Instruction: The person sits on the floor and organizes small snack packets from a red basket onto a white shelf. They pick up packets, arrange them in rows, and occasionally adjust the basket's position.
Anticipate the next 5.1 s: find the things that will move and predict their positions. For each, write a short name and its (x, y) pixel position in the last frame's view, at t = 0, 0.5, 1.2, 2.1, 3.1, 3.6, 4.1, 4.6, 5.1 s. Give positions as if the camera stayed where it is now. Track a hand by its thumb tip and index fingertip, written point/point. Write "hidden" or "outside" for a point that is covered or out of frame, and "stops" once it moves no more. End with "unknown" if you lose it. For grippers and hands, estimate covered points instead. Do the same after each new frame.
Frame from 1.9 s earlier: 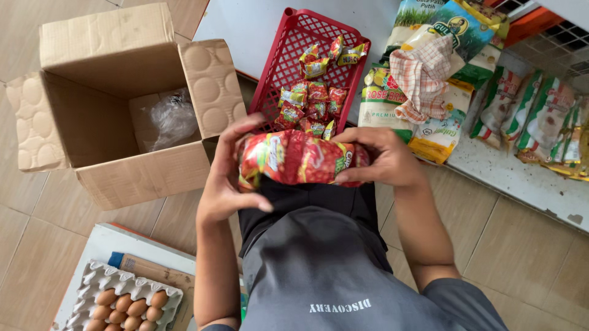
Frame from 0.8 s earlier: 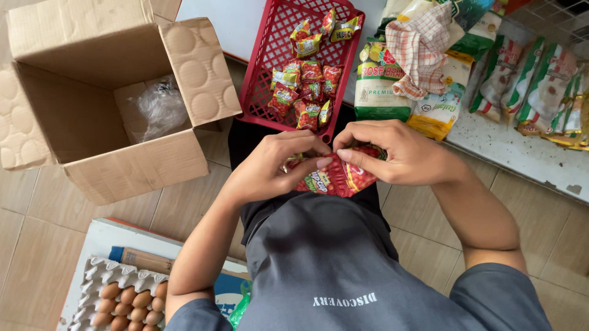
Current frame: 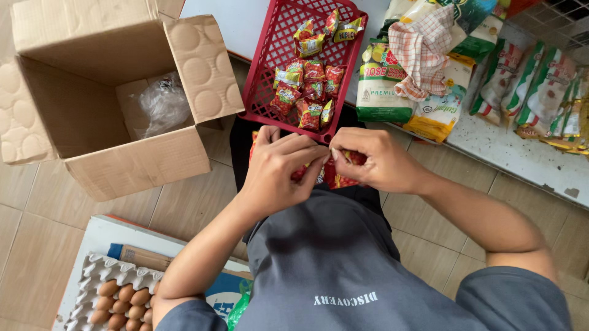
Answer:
strip of red and yellow snack packets: (326, 169) (313, 144) (344, 161) (335, 175) (337, 164) (334, 183) (329, 183) (335, 173) (328, 175)
left hand: (322, 161)/(325, 153) (305, 136)/(304, 131) (321, 157)/(293, 96) (334, 168)/(330, 156) (322, 158)/(327, 153) (328, 193)/(323, 177) (326, 183)/(322, 173) (318, 181)/(320, 175) (322, 178)/(323, 167)
right hand: (337, 161)/(338, 154) (367, 107)/(364, 109) (348, 153)/(338, 135) (348, 170)/(345, 154) (333, 148)/(336, 146) (339, 184)/(337, 178) (338, 170)/(337, 175) (334, 182)/(338, 176) (333, 169)/(334, 174)

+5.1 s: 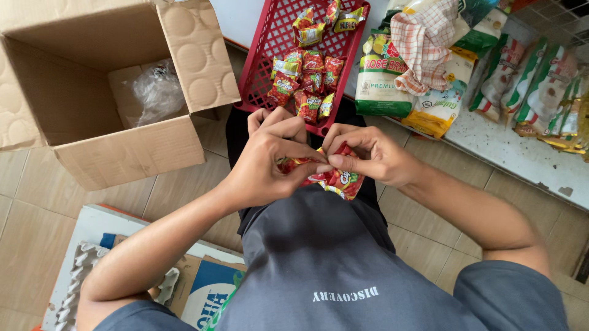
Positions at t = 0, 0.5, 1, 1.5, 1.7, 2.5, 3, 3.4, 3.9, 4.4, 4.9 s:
strip of red and yellow snack packets: (327, 172) (325, 168) (327, 165) (326, 159) (323, 158) (336, 123) (349, 140) (359, 150) (346, 154) (340, 163) (327, 166)
left hand: (321, 174)/(322, 163) (311, 180)/(313, 165) (313, 174)/(314, 166) (316, 165)/(319, 156) (314, 162)/(315, 153) (340, 155)/(318, 90) (325, 156)/(339, 134) (348, 173)/(350, 148) (354, 171)/(352, 157) (341, 178)/(343, 170) (337, 172)/(336, 164)
right hand: (332, 165)/(333, 171) (331, 180)/(326, 176) (330, 170)/(332, 166) (332, 154)/(335, 158) (326, 153)/(327, 156) (346, 153)/(346, 123) (359, 143)/(355, 124) (365, 163)/(361, 147) (361, 170)/(372, 163) (359, 175)/(359, 170) (348, 164)/(346, 170)

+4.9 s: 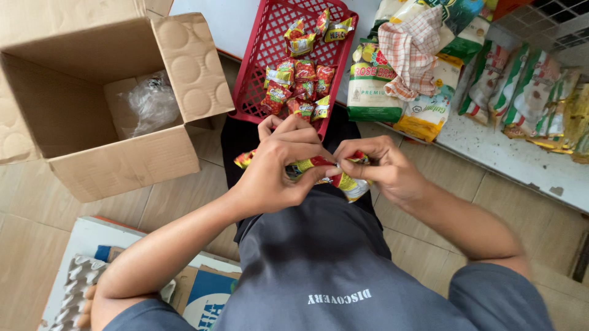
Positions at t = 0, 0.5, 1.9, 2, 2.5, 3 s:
strip of red and yellow snack packets: (322, 171) (323, 167) (341, 153) (343, 154) (335, 158) (336, 168)
left hand: (332, 177)/(331, 169) (317, 177)/(322, 168) (331, 156)/(329, 147) (333, 158)/(329, 148) (332, 168)/(328, 159) (337, 175)/(337, 165)
right hand: (343, 169)/(342, 175) (339, 179)/(340, 172) (355, 150)/(345, 149) (357, 153)/(345, 150) (347, 172)/(346, 156) (352, 160)/(351, 167)

